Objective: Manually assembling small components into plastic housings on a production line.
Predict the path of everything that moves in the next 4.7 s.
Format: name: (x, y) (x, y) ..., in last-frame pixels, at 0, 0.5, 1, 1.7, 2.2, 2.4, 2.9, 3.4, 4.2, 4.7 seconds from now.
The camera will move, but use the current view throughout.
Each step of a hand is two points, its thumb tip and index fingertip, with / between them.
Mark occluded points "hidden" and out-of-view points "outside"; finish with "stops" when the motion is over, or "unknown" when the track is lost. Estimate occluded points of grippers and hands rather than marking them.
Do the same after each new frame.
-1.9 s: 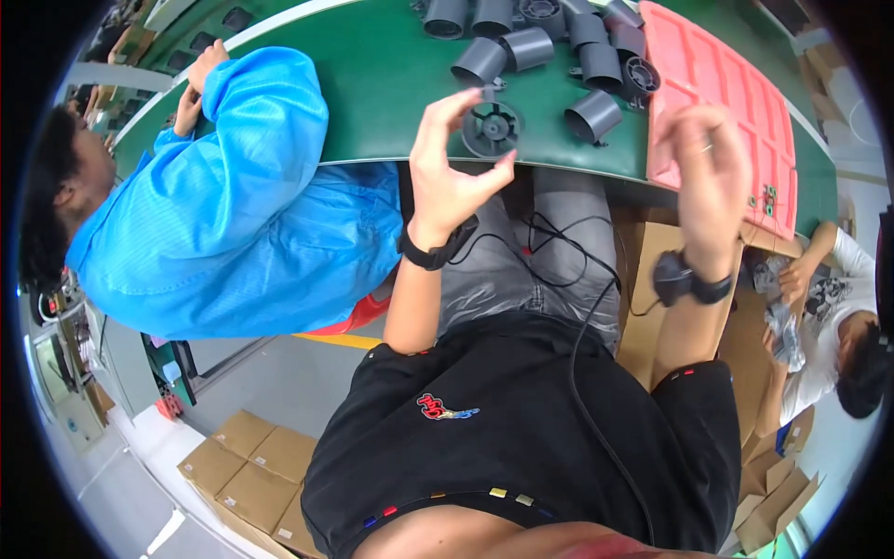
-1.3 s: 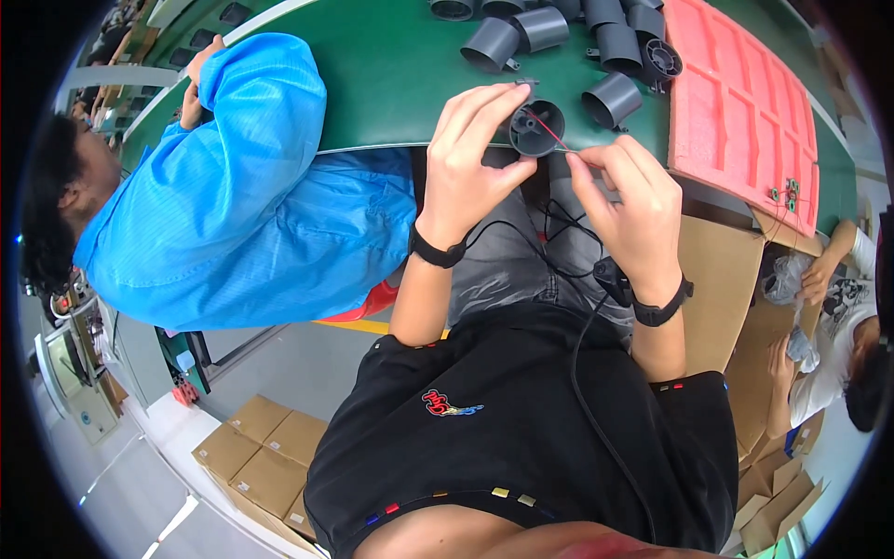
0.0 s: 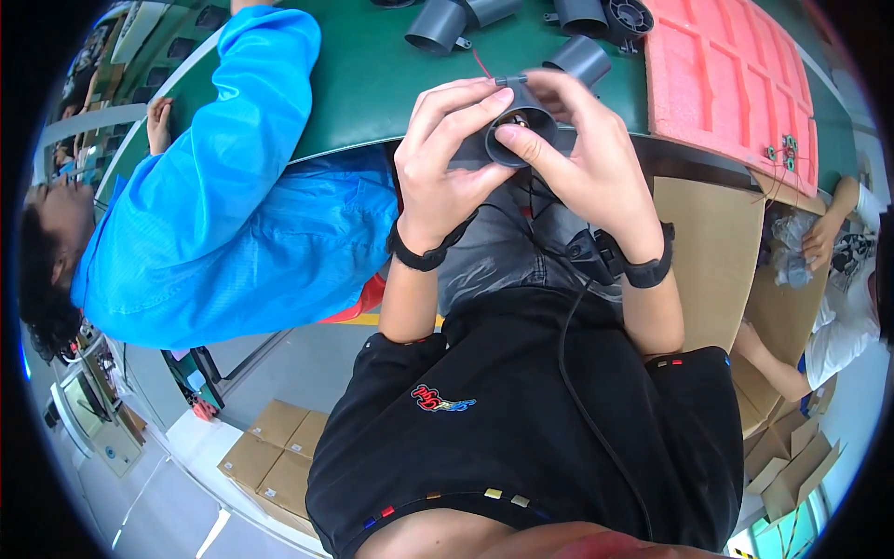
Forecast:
dark gray cylindrical plastic housing: (520, 129) (570, 51) outside outside outside outside outside outside hidden hidden
dark gray cylindrical plastic housing: (439, 25) (439, 25) (435, 34) (444, 74) (440, 71) (432, 79) (379, 78) (412, 83) (448, 130) (449, 88)
small motor with red wire: (518, 126) (569, 69) hidden hidden hidden hidden hidden hidden hidden hidden
small motor with red wire: hidden hidden hidden (779, 132) hidden outside (501, 51) (473, 43) (587, 95) (570, 48)
left hand: (521, 150)/(512, 97) (531, 123)/(502, 57) (453, 43)/(422, 23) (473, 94)/(432, 54) (483, 79)/(415, 46) (466, 93)/(390, 42) (338, 95)/(352, 52) (366, 93)/(378, 51) (404, 134)/(413, 88) (403, 93)/(407, 53)
right hand: (506, 142)/(538, 79) (595, 46)/outside outside (771, 159)/(770, 147) unknown

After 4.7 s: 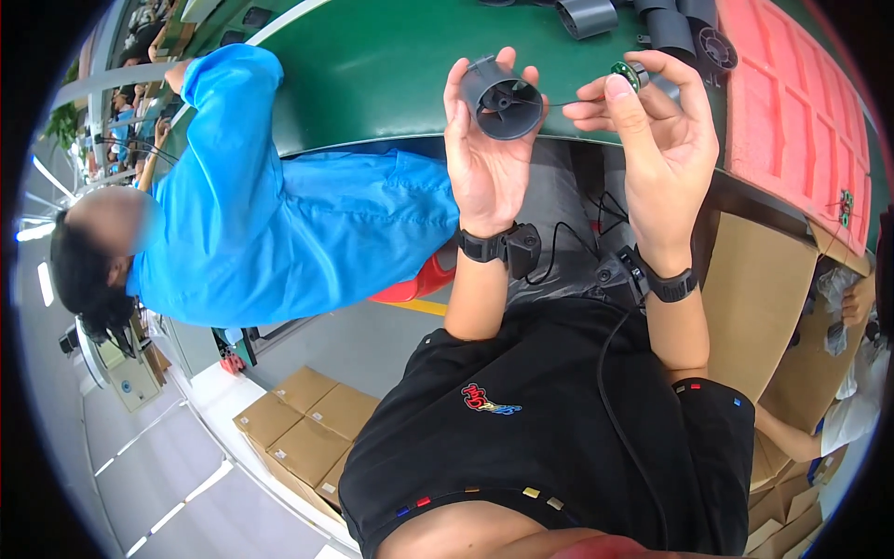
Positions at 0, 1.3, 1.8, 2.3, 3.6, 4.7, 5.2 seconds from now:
dark gray cylindrical plastic housing: (501, 101) hidden hidden hidden (486, 49) outside hidden
small motor with red wire: (627, 77) hidden hidden hidden (476, 46) hidden hidden
left hand: (454, 103)/(461, 60) outside outside (395, 23)/outside (428, 49)/(452, 10) outside outside
right hand: (618, 83)/(622, 52) (456, 5)/outside (453, 1)/outside (476, 30)/(480, 5) (486, 44)/(507, 10) outside (830, 109)/(829, 100)

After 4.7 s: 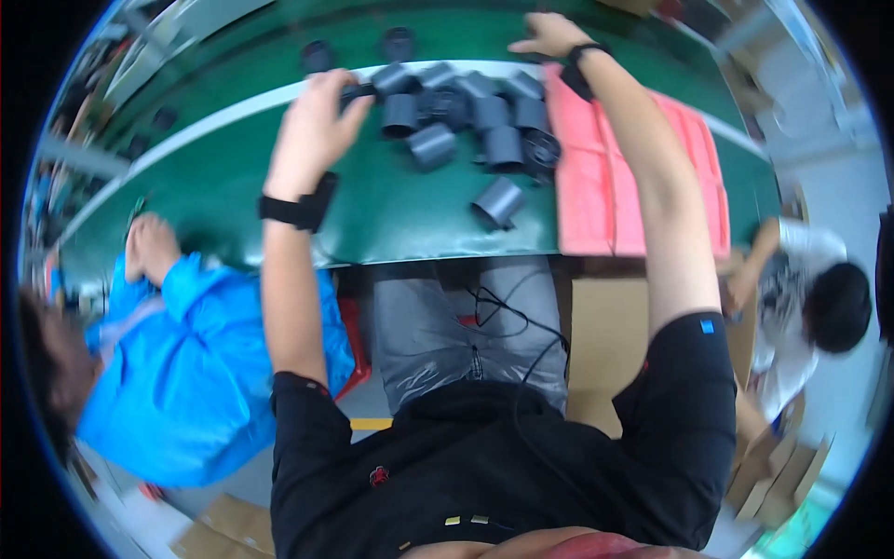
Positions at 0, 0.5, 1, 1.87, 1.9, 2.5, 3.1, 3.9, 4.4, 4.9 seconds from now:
dark gray cylindrical plastic housing: (355, 98) (311, 122) (358, 191) (378, 218) (382, 217) (415, 226) (423, 247) (427, 291) (450, 296) (483, 308)
small motor with red wire: hidden hidden hidden (484, 242) (489, 242) (501, 238) (475, 260) (435, 300) (450, 294) hidden
left hand: (359, 106)/(348, 88) (328, 132)/(307, 130) (374, 207)/(360, 191) (348, 219)/(367, 185) (352, 219)/(370, 185) (385, 230)/(401, 196) (394, 252)/(402, 212) (409, 304)/(390, 243) (429, 310)/(419, 252) (494, 309)/(470, 261)
right hand: (507, 37)/(521, 25) (685, 173)/(683, 163) (709, 161)/(708, 152) (481, 256)/(477, 219) (485, 254)/(481, 218) (497, 245)/(500, 218) (471, 266)/(476, 242) (449, 304)/(459, 298) (454, 308)/(456, 258) (506, 280)/(502, 246)

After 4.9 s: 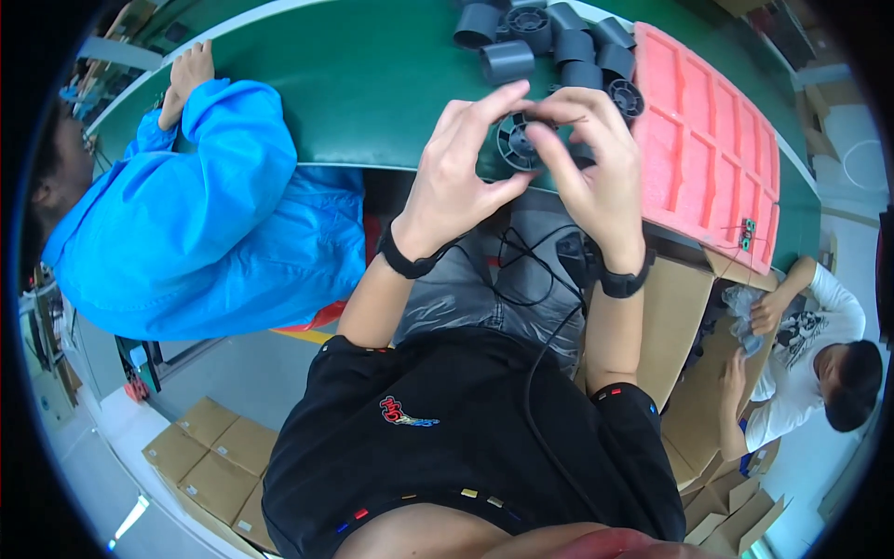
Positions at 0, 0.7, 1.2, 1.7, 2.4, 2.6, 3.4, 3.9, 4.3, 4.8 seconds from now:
dark gray cylindrical plastic housing: (522, 140) outside outside outside stops
dark gray cylindrical plastic housing: outside outside outside outside (446, 85) (465, 94) (456, 119) (444, 141) (437, 133) (464, 148)
small motor with red wire: hidden hidden hidden (760, 110) (567, 173) (589, 159) (575, 166) (544, 211) (509, 208) (493, 196)
left hand: (530, 168)/(524, 82) outside outside outside (424, 77)/(454, 59) (431, 86)/(465, 73) (406, 111)/(433, 69) (403, 144)/(403, 87) (395, 138)/(393, 78) (423, 149)/(432, 85)
right hand: (553, 132)/(559, 91) (776, 200)/(779, 199) (754, 212)/(757, 205) (764, 105)/(757, 94) (555, 183)/(558, 146) (586, 163)/(577, 134) (553, 160)/(569, 136) (515, 198)/(548, 177) (478, 198)/(513, 170) (480, 208)/(501, 177)

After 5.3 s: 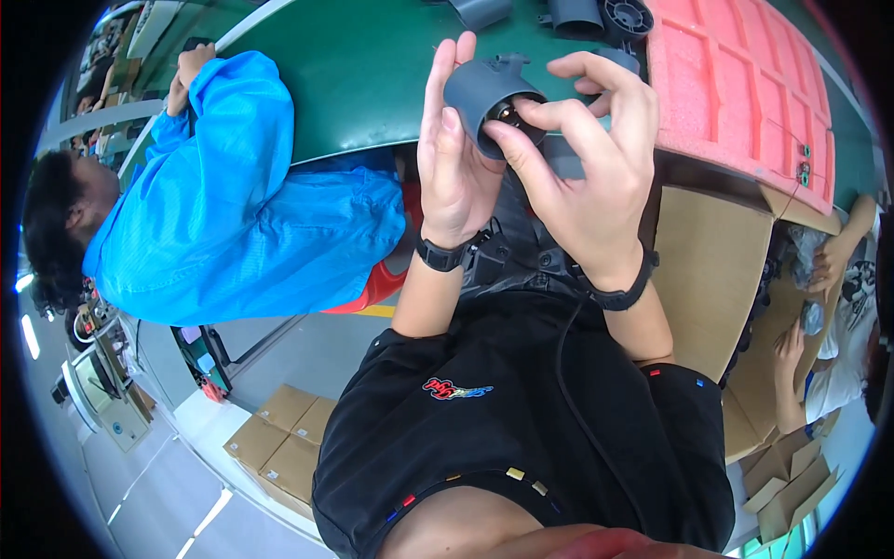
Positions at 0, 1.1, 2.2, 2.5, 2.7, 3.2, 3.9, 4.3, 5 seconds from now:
dark gray cylindrical plastic housing: (494, 106) outside hidden hidden hidden hidden hidden hidden hidden
dark gray cylindrical plastic housing: outside outside (445, 59) (458, 61) (468, 61) (483, 72) (499, 64) (500, 71) (482, 46)
small motor with red wire: hidden hidden (817, 91) (733, 92) (612, 114) (630, 143) (564, 98) (515, 80) hidden
left hand: (439, 104)/(453, 45) outside (485, 69)/(450, 28) (477, 62)/(465, 37) (421, 45)/(458, 26) (434, 54)/(481, 35) (477, 67)/(467, 22) (445, 72)/(450, 24) (423, 53)/(448, 15)
right hand: (510, 126)/(536, 109) outside (834, 75)/(826, 85) outside/(681, 20) (557, 88)/(553, 92) (561, 117)/(572, 110) (537, 90)/(549, 72) (514, 100)/(536, 74) (473, 69)/(489, 28)

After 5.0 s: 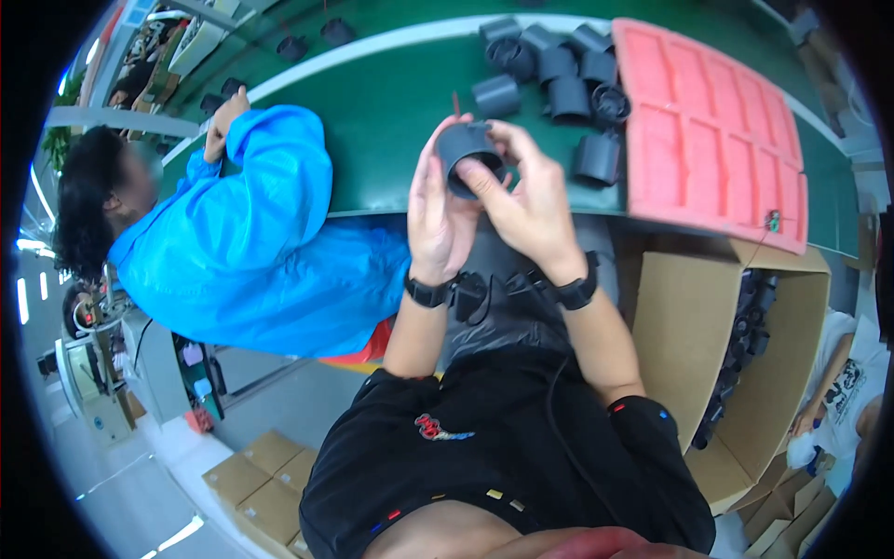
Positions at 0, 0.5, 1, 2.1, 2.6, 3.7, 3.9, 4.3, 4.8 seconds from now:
dark gray cylindrical plastic housing: (469, 158) outside (427, 0) hidden hidden hidden hidden hidden hidden
dark gray cylindrical plastic housing: (496, 96) (496, 96) (496, 96) (476, 190) (489, 192) (507, 202) (512, 209) (517, 224) (512, 208)
small motor with red wire: hidden hidden (787, 205) (594, 236) hidden (547, 219) (542, 222) (521, 217) (519, 203)
left hand: (426, 157)/(449, 117) (431, 1)/outside (496, 73)/(476, 37) (498, 210)/(476, 159) (509, 209)/(489, 161) (511, 217)/(510, 177) (517, 223)/(520, 187) (523, 229)/(524, 195) (518, 218)/(509, 179)
right hand: (464, 171)/(481, 131) (779, 146)/(782, 143) (797, 209)/(794, 201) (550, 215)/(557, 211) (543, 219)/(551, 221) (539, 228)/(556, 203) (535, 236)/(554, 215) (522, 227)/(544, 215) (515, 207)/(543, 170)

